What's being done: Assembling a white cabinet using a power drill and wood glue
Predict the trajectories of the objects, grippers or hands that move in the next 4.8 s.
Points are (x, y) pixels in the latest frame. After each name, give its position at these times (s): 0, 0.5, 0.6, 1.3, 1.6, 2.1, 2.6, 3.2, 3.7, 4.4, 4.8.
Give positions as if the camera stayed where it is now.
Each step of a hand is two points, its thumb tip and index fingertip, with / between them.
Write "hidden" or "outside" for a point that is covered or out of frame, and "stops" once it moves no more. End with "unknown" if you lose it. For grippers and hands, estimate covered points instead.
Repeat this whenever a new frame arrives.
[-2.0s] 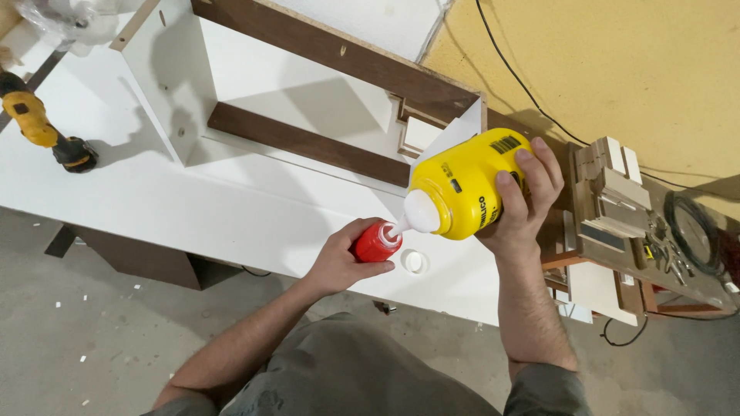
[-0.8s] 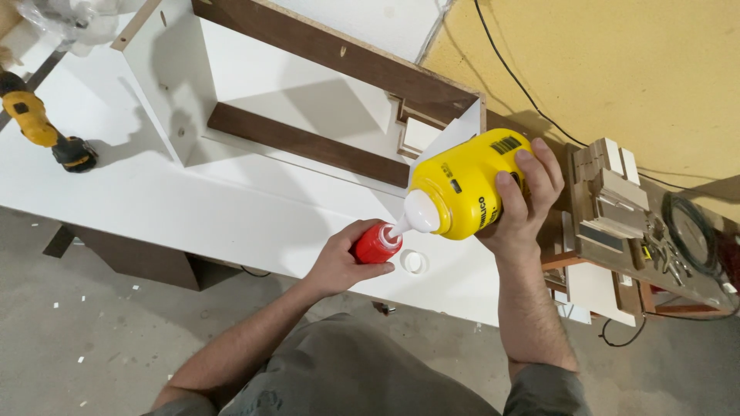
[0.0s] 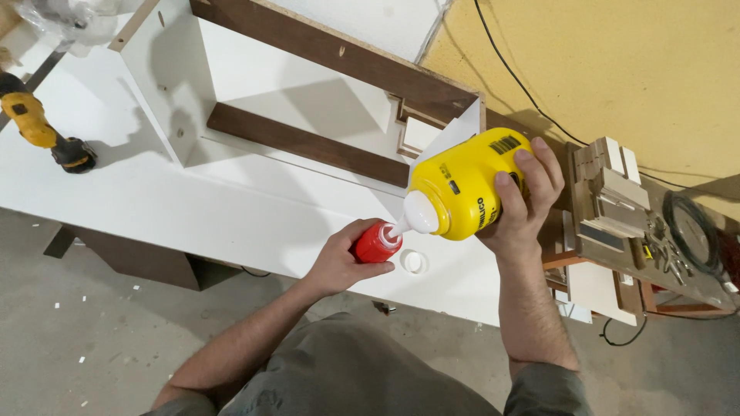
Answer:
large yellow glue jar: (464, 184) (463, 184) (463, 184) (463, 184) (462, 187) (460, 191) (454, 196) (443, 205) (438, 209) (438, 213) (437, 216)
left hand: (392, 270)/(385, 226) (391, 270)/(383, 226) (391, 270)/(383, 227) (390, 271)/(383, 227) (391, 271)/(383, 227) (391, 271)/(383, 227) (392, 270)/(384, 227) (389, 268)/(380, 225) (389, 267)/(378, 225) (392, 262)/(372, 220) (391, 257)/(368, 217)
right hand: (468, 171)/(494, 174) (469, 169)/(494, 174) (469, 170)/(494, 175) (469, 170)/(494, 175) (466, 173)/(492, 175) (460, 180)/(489, 177) (452, 188)/(481, 179) (443, 198)/(471, 180) (432, 213)/(468, 182) (429, 229)/(463, 184) (435, 235)/(458, 187)

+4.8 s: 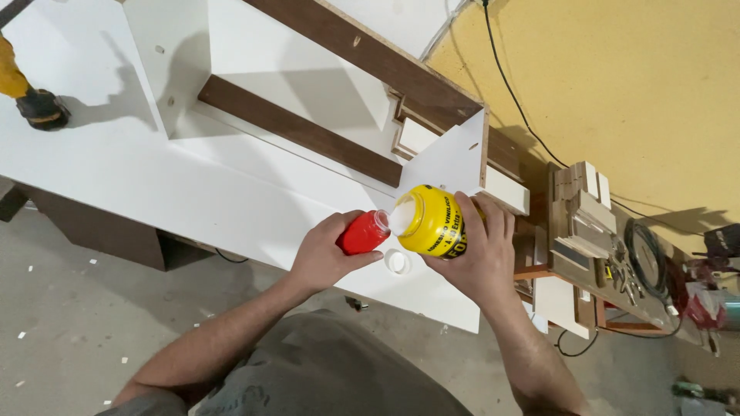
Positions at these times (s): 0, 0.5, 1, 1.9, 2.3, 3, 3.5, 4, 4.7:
large yellow glue jar: (432, 222) (441, 227) (438, 233) (371, 271) (369, 260) (369, 257) (364, 256) (363, 262) (368, 263)
small red squeeze bottle: (364, 232) (368, 234) (340, 231) (272, 204) stops
left hand: (383, 257)/(362, 215) (384, 261)/(366, 219) (353, 257)/(339, 220) (322, 288)/(309, 247) (374, 289)/(356, 247) (388, 287)/(354, 242) (381, 284)/(348, 239) (377, 291)/(346, 245) (378, 295)/(344, 241)
right hand: (428, 240)/(458, 196) (436, 274)/(454, 199) (439, 269)/(430, 226) (392, 272)/(366, 261) (372, 266)/(382, 218) (372, 255)/(384, 231) (360, 263)/(379, 232) (359, 267)/(377, 247) (367, 279)/(380, 232)

